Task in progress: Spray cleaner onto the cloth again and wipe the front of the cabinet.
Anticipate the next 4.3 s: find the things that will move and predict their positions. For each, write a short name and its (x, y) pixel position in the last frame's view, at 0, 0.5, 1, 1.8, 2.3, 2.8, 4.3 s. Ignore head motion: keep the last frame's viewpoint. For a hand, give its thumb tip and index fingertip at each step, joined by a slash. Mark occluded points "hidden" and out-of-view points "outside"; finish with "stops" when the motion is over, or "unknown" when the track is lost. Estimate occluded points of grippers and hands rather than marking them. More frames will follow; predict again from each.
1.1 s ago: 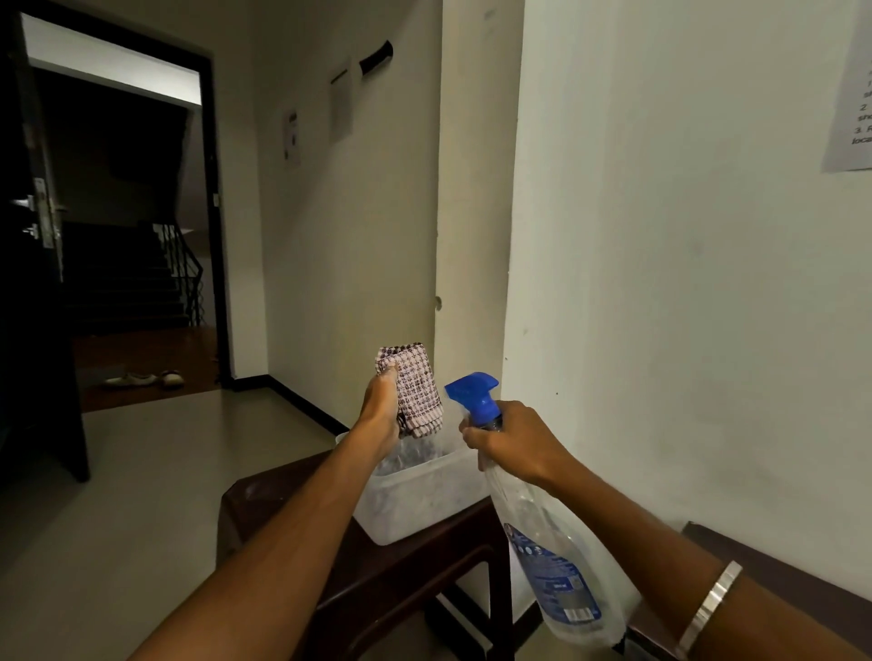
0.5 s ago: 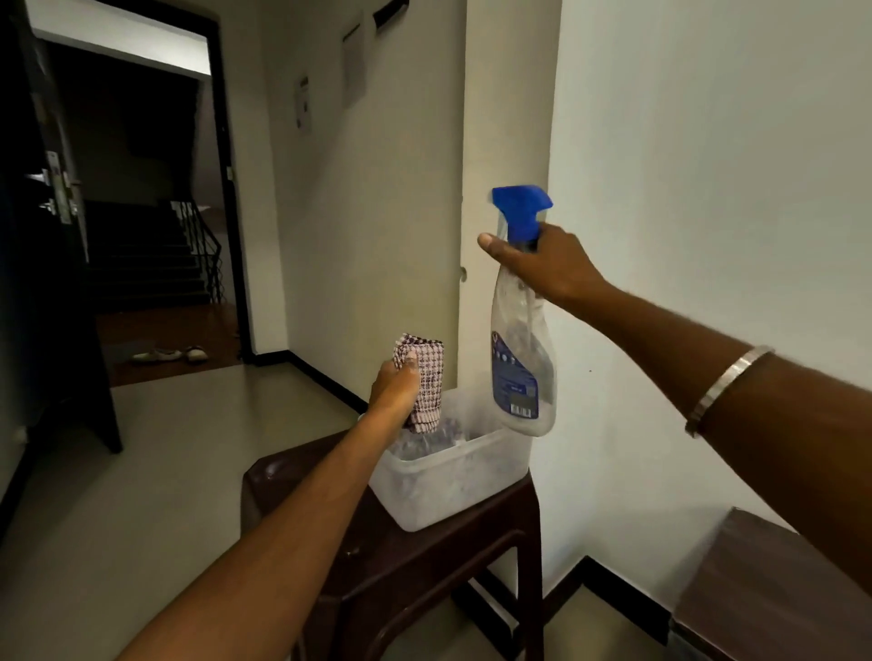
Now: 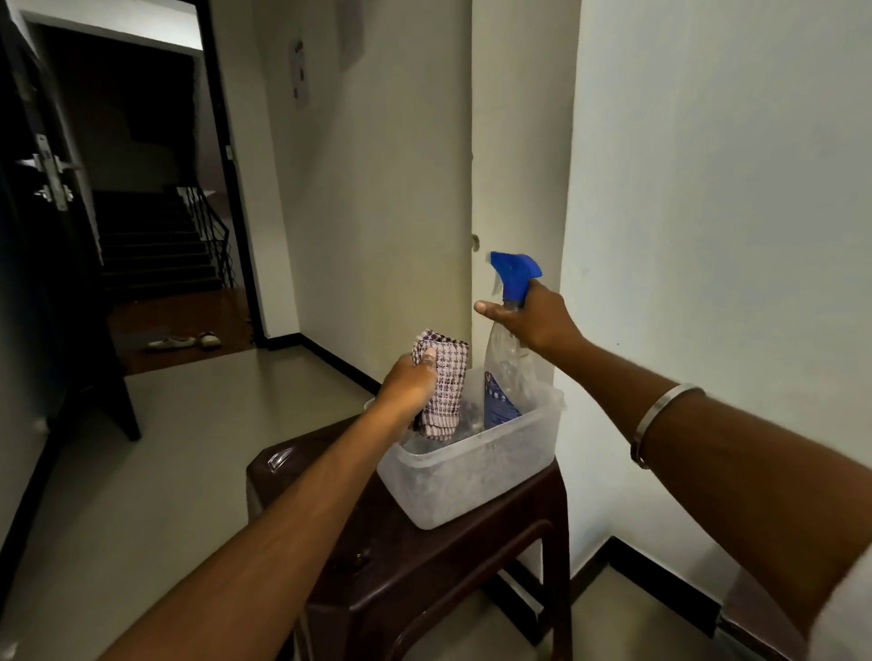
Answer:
checkered cloth: (441, 383) (442, 368) (622, 388) outside outside outside outside
left hand: (426, 350)/(425, 360) (420, 331)/(417, 343) (605, 337)/(609, 345) outside outside outside outside
right hand: (475, 300)/(503, 304) (492, 345)/(532, 313) (674, 379)/(657, 357) outside outside outside outside

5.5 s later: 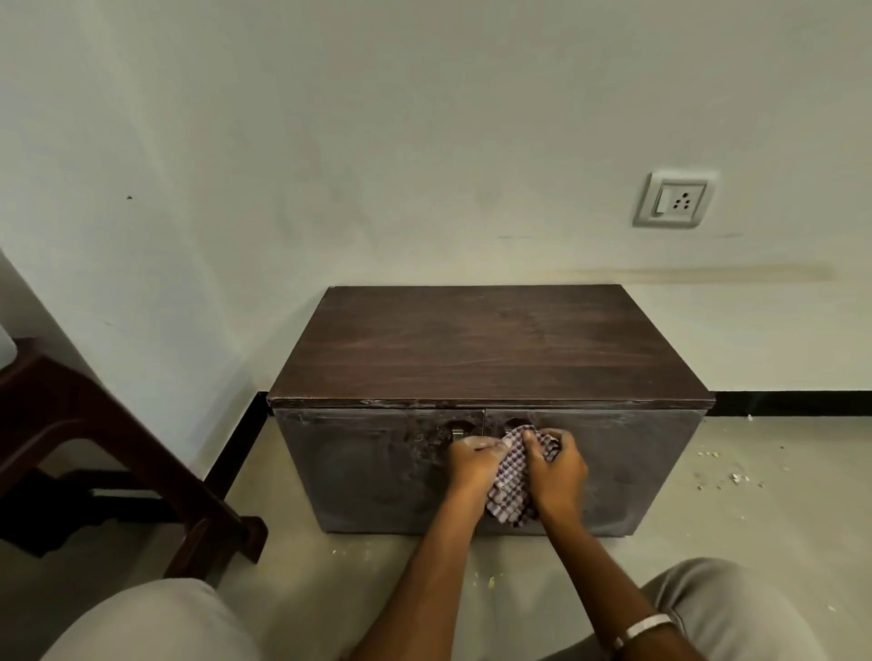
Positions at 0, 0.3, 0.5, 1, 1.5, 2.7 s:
checkered cloth: (514, 476) (503, 497) (503, 505) (503, 515) (490, 437) outside
left hand: (501, 446)/(501, 446) (490, 465)/(491, 462) (489, 473)/(489, 470) (504, 491)/(474, 482) (482, 425)/(470, 418) outside
right hand: (529, 432)/(538, 432) (517, 461)/(523, 453) (515, 472)/(520, 462) (513, 469)/(524, 466) (491, 420)/(520, 414) outside

